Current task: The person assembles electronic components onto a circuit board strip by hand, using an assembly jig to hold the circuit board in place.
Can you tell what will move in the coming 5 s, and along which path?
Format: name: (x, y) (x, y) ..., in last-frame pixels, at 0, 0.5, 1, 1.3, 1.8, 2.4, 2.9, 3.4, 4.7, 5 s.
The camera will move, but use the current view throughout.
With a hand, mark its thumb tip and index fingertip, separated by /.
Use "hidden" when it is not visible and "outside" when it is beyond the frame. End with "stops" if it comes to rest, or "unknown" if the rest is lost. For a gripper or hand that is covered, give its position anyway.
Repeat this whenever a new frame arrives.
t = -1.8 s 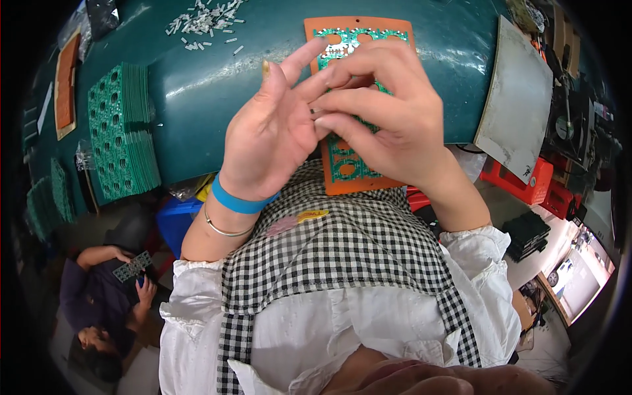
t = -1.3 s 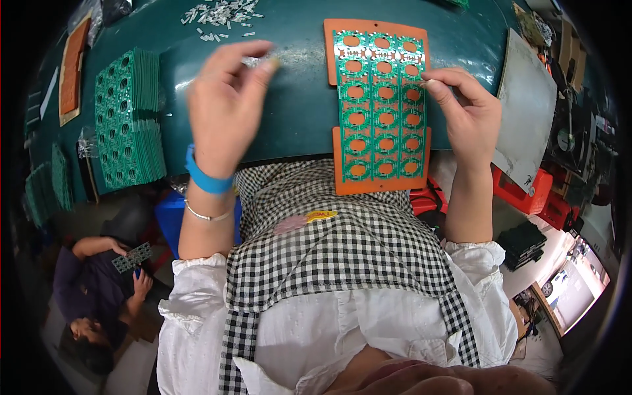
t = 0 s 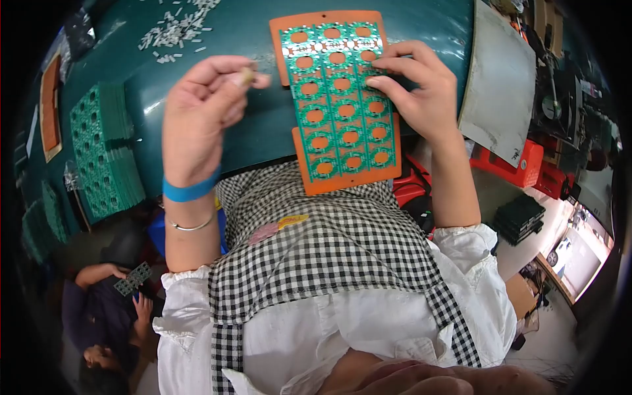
left hand: (244, 72)/(254, 58) (313, 101)/(317, 78) (198, 46)/(190, 47) (196, 52)/(190, 55) (196, 53)/(202, 46) (279, 83)/(283, 63) (331, 110)/(334, 91) (271, 91)/(274, 46) (266, 113)/(316, 37) (256, 89)/(286, 63)
right hand: (379, 78)/(384, 65) (336, 108)/(339, 100) (392, 90)/(393, 87) (392, 95)/(395, 90) (393, 94)/(397, 90) (389, 99)/(390, 87) (375, 110)/(383, 104) (391, 120)/(396, 117) (339, 134)/(349, 128) (395, 139)/(401, 136)

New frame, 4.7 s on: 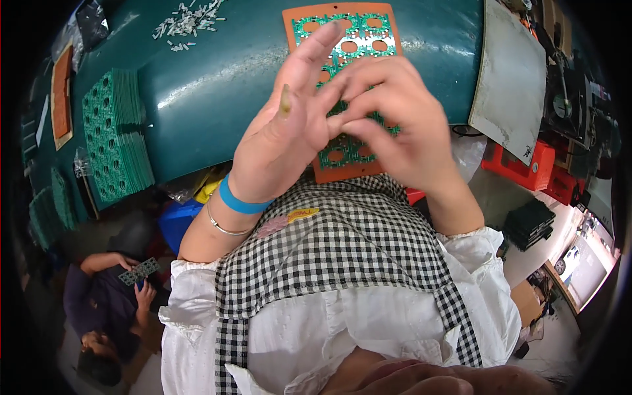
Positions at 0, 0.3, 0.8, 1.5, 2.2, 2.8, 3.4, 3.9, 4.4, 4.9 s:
green circuit board panel: (346, 54) (346, 54) (346, 54) (346, 54) (346, 54) (346, 54) (346, 54) (363, 87) (402, 40) outside
gray metal plate: (510, 79) (510, 79) (510, 79) (510, 79) (392, 66) (350, 82) (442, 75) (529, 86) stops
left hand: (282, 84)/(331, 24) (271, 72)/(301, 50) (274, 90)/(286, 76) (266, 89)/(276, 77) (297, 86)/(288, 49) (288, 97)/(264, 59) (301, 89)/(289, 59) (303, 100)/(294, 100) (320, 39)/(315, 45) outside
right hand: (353, 121)/(363, 115) (409, 132)/(415, 129) (401, 135)/(408, 132) (511, 109)/(522, 102) (460, 112)/(459, 92) (417, 89)/(427, 65) (499, 101)/(503, 86) (504, 92)/(506, 83) (433, 67)/(430, 55) outside

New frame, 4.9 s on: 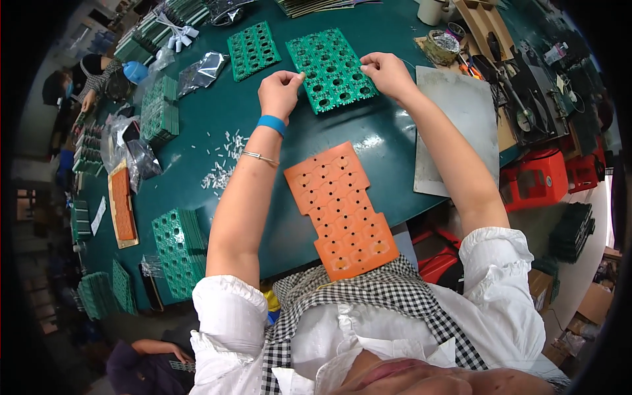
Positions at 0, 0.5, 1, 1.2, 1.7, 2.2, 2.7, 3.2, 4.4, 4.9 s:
green circuit board panel: (173, 254) (173, 254) (173, 254) (173, 254) (173, 254) (173, 254) (173, 254) (173, 254) (171, 252) (198, 254)
left hand: (304, 74)/(299, 79) (309, 73)/(305, 79) (310, 74)/(308, 79) (299, 65)/(296, 68) (289, 49)/(288, 50) (298, 48)/(283, 53) unknown
right hand: (363, 66)/(364, 61) (368, 65)/(370, 60) (370, 68)/(370, 63) (368, 55)/(370, 53) (375, 36)/(360, 48) unknown

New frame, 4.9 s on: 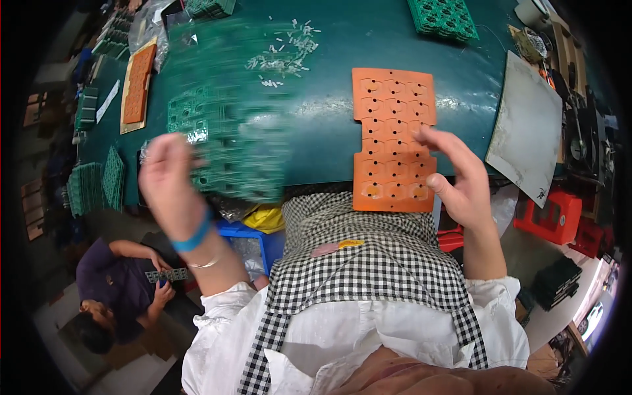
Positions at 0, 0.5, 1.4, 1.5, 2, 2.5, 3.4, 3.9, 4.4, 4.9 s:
green circuit board panel: (232, 123) (395, 143) (406, 154) stops
handful of small white components: hidden (279, 66) hidden hidden hidden (370, 146) (333, 117) (336, 124) (339, 132) (342, 140)
left hand: (192, 136)/(196, 138) (293, 67)/(283, 58) (348, 103)/(362, 101) (365, 113)/(377, 106) (386, 126)/(394, 115) (398, 142)/(396, 112) (363, 117)/(355, 118) (374, 111)/(378, 117) (345, 109)/(350, 109) (349, 115)/(361, 110)
right hand: (427, 184)/(427, 132) (420, 121)/(434, 84) (406, 125)/(404, 104) (407, 128)/(404, 109) (412, 130)/(405, 118) (401, 141)/(400, 138) (396, 98)/(397, 97) (393, 110)/(393, 107) (394, 91)/(397, 88) (387, 89)/(395, 87)

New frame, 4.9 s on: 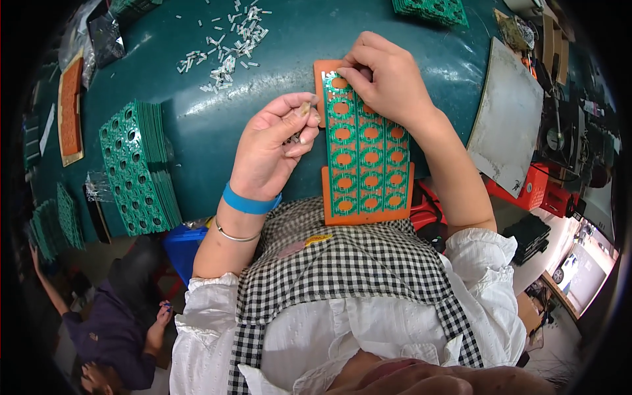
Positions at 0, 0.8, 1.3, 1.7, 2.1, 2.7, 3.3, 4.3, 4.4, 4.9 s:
handful of small white components: (296, 136) (291, 129) (288, 140) (290, 147) (284, 140) (284, 139) (286, 150) (282, 144) stops
left hand: (303, 107)/(317, 99) (294, 102)/(309, 95) (293, 111)/(306, 95) (297, 121)/(310, 109) (284, 112)/(302, 100) (279, 110)/(302, 100) (303, 123)/(315, 113) (281, 111)/(300, 101) (279, 112)/(301, 101) (279, 111)/(296, 104)
right hand: (346, 70)/(355, 67) (357, 98)/(361, 91) (353, 93)/(360, 88) (354, 93)/(359, 87) (351, 90)/(355, 86) (351, 89)/(355, 84) (348, 99)/(347, 90) (356, 115)/(359, 110) stops

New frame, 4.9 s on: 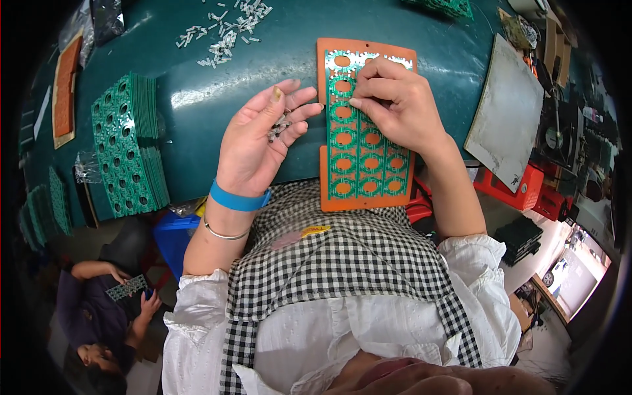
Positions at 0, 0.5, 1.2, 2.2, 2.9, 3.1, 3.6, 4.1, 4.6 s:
handful of small white components: (278, 127) (289, 137) (292, 131) hidden (277, 123) (278, 126) (277, 129) hidden hidden
left hand: (279, 92)/(297, 87) (300, 103)/(318, 88) (319, 122)/(333, 113) (333, 123)/(342, 125) (279, 93)/(299, 82) (284, 91)/(299, 79) (277, 92)/(299, 85) (312, 115)/(323, 112) (312, 111)/(306, 98)
right hand: (361, 101)/(360, 96) (357, 105)/(358, 96) (342, 118)/(330, 106) (352, 124)/(356, 117) (361, 122)/(369, 117) (361, 120)/(369, 114) (358, 121)/(364, 113) (354, 125)/(359, 115) (362, 133)/(370, 129)

